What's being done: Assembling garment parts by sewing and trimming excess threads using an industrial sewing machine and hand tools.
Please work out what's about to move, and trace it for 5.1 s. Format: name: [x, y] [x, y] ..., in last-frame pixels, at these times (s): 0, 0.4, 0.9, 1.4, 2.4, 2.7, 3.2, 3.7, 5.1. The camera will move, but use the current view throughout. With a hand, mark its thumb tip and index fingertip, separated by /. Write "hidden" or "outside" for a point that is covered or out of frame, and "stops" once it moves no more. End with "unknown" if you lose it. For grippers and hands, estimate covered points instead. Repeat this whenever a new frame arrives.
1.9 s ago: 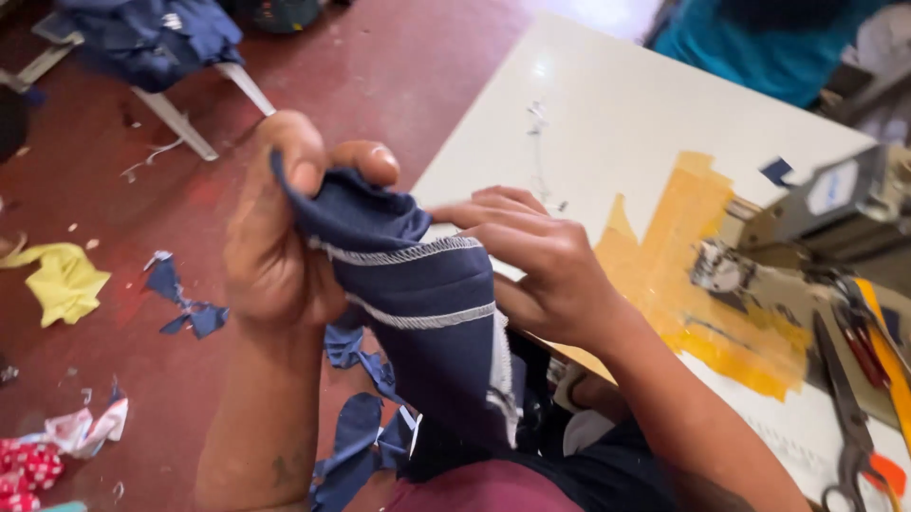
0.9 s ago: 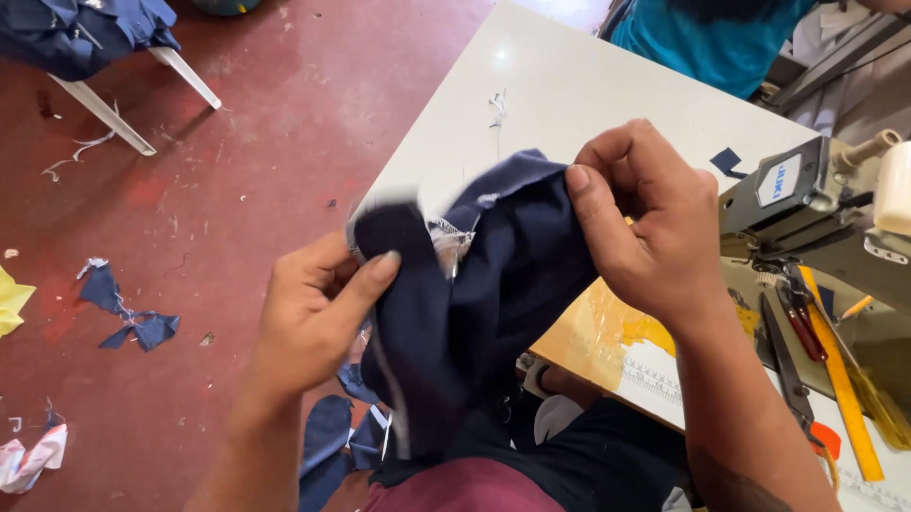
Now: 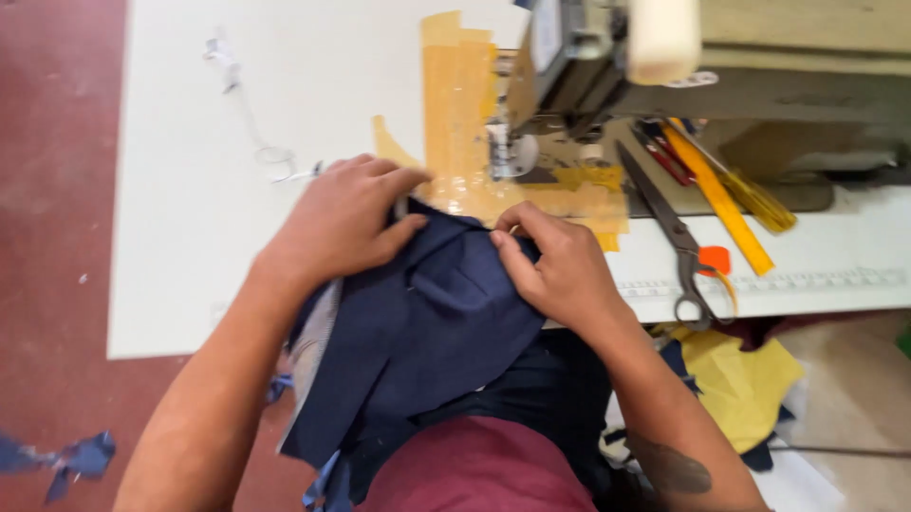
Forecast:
navy blue garment with white seams: [420, 320] [414, 316] [404, 303] [389, 293] [381, 299] [381, 299] [381, 299] [381, 299] [266, 235]
red thread snips: [665, 155] [665, 155] [663, 199] [427, 177] [382, 153] [407, 157] [396, 178] [487, 160] [597, 195]
left hand: [422, 222]/[429, 181] [402, 198]/[403, 202] [393, 149]/[395, 144] [383, 122]/[382, 103] [363, 86]/[363, 72] [349, 75]/[336, 83] [362, 83]/[353, 74] [280, 87]/[269, 86] outside
right hand: [499, 237]/[501, 236] [697, 175]/[698, 161] [664, 202]/[669, 195] [444, 181]/[435, 165] [405, 153]/[389, 145] [427, 156]/[412, 149] [421, 174]/[405, 169] [499, 169]/[487, 148] outside/[409, 496]

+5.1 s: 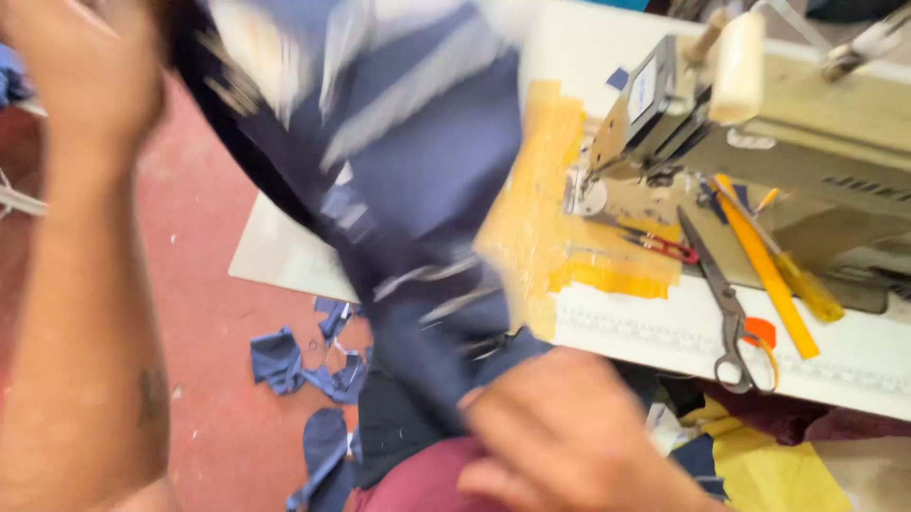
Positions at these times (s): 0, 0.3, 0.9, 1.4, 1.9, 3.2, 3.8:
navy blue garment with white seams: [406, 185] [348, 281] [347, 282] [442, 200] [376, 231] [431, 242] [387, 207]
left hand: outside [226, 200]/[210, 176] [360, 319]/[370, 317] [209, 3]/[228, 41] [252, 112]/[299, 92] [245, 122]/[253, 152] [17, 167]/outside
right hand: [460, 481]/[471, 404] [479, 431]/[485, 396] [462, 362]/[463, 346] [567, 298]/[606, 326] [487, 320]/[484, 314] [616, 216]/[621, 222] [662, 226]/[676, 217]

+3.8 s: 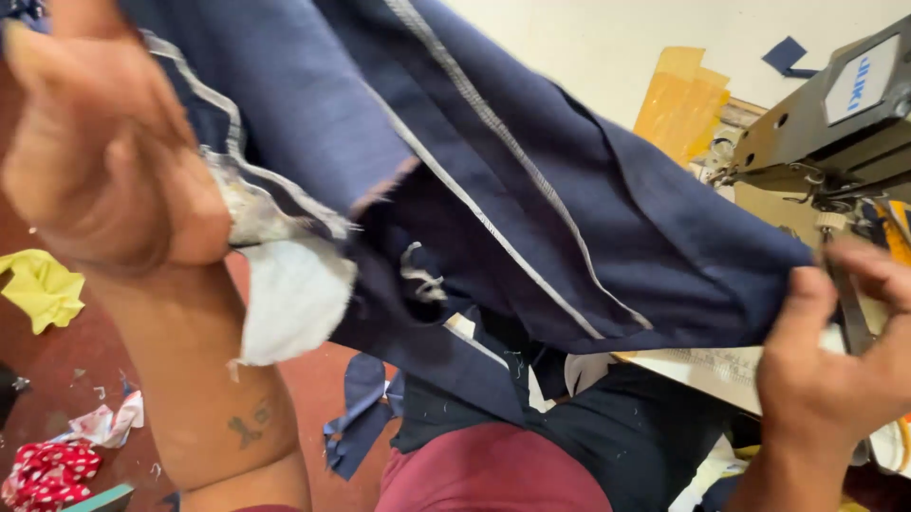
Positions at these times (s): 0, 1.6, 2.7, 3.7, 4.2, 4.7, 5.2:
navy blue garment with white seams: [484, 192] [571, 244] [549, 226] [519, 236] [551, 211] [641, 232] [591, 278]
red thread snips: [787, 272] [787, 272] [664, 263] [570, 183] [800, 275] [808, 263] [808, 263]
right hand: [821, 268]/[848, 262] [790, 343]/[796, 333] [673, 269]/[680, 236] [592, 167]/[567, 155] [777, 293]/[814, 252] [466, 296]/[485, 281] [582, 291]/[626, 250]

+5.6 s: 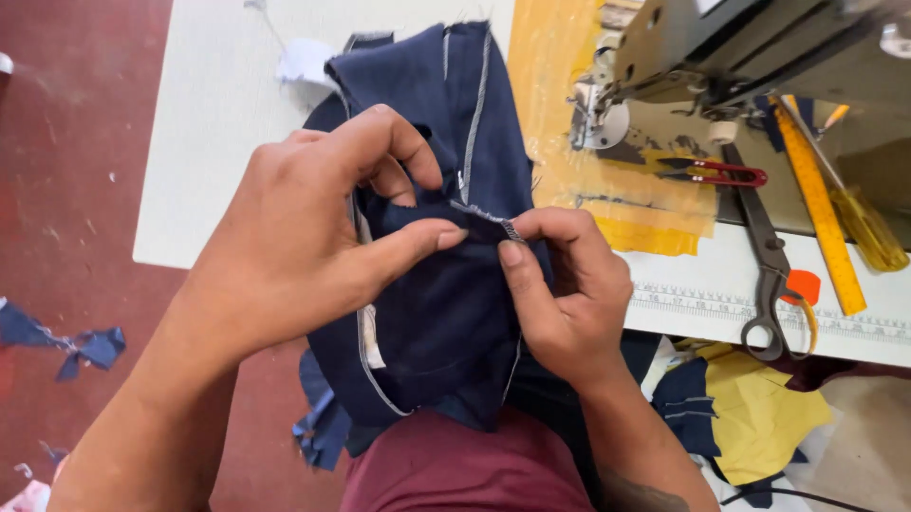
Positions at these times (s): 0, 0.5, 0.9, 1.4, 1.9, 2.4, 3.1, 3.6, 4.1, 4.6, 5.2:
navy blue garment with white seams: [434, 263] [411, 278] [418, 279] [422, 283] [409, 297] [392, 284] [377, 259] [373, 237] [295, 311] [408, 128] [423, 113]
left hand: [458, 236]/[425, 193] [435, 228]/[424, 240] [439, 224]/[438, 240] [447, 227]/[431, 247] [457, 254]/[444, 252] [417, 292]/[412, 297] [399, 301]/[397, 296] [193, 320]/[199, 295] [427, 52]/[396, 44] [560, 176]/[557, 156] [562, 171]/[580, 67]
right hand: [513, 246]/[517, 233] [482, 226]/[474, 223] [472, 243]/[500, 210] [481, 233]/[499, 226] [443, 328]/[436, 287] [447, 280]/[465, 271] [426, 298]/[428, 312] [137, 380]/[137, 387] [206, 151]/[206, 143] [563, 213]/[584, 208] [594, 198]/[590, 203]

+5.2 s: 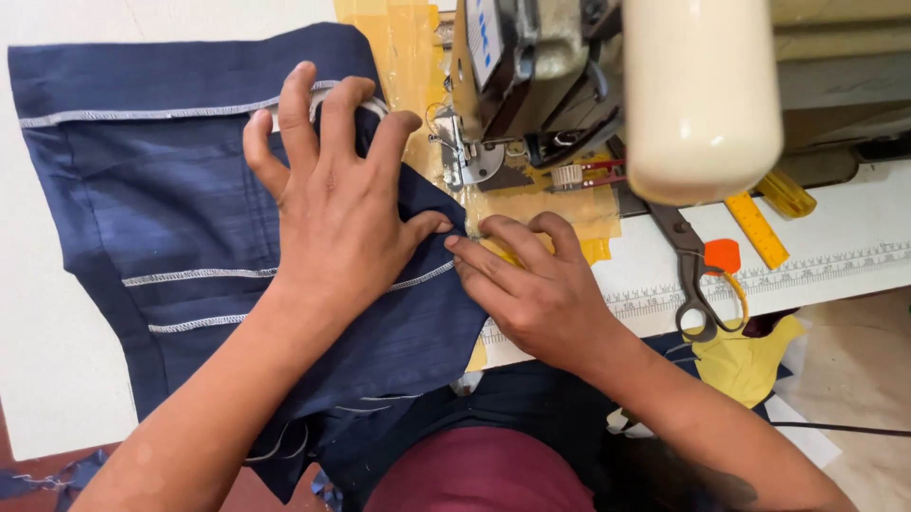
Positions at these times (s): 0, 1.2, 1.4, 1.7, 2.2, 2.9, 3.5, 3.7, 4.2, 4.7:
navy blue garment with white seams: [242, 249] [303, 259] [275, 247] [258, 256] [236, 243] [255, 243] [273, 224] [275, 224] [270, 220] [275, 210]
left hand: [437, 228]/[409, 131] outside [447, 229]/[453, 221] [449, 260]/[450, 250] [436, 233]/[434, 218] [444, 219]/[447, 204] [457, 181]/[456, 165] [452, 191]/[458, 171] [451, 186]/[442, 185] [460, 207]/[463, 195]
right hand: [466, 263]/[467, 265] [483, 277]/[458, 265] [485, 276]/[462, 264] [507, 200]/[502, 181] [490, 217]/[492, 220] [470, 253]/[457, 225] [483, 235]/[472, 208] stops

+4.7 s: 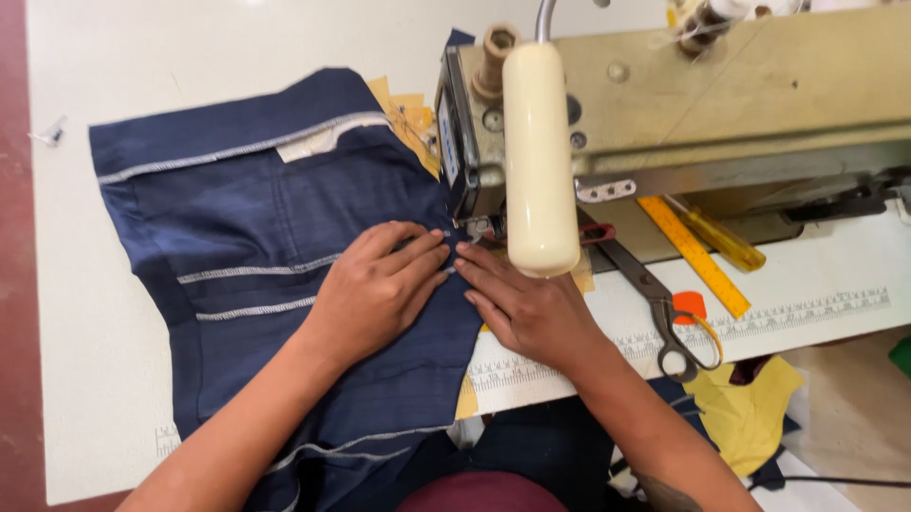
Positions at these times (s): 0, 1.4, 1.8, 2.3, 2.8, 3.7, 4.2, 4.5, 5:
left hand: [446, 265]/[448, 255] [443, 249]/[444, 231] [445, 240]/[443, 226] [442, 239]/[440, 229] [449, 250]/[442, 226] [455, 241]/[452, 241] [443, 238]/[437, 239] [441, 238]/[433, 232] [439, 267]/[447, 259]
right hand: [469, 290]/[452, 267] [500, 268]/[456, 243] [507, 257]/[475, 233] [496, 273]/[456, 256] [501, 284]/[458, 264] stops

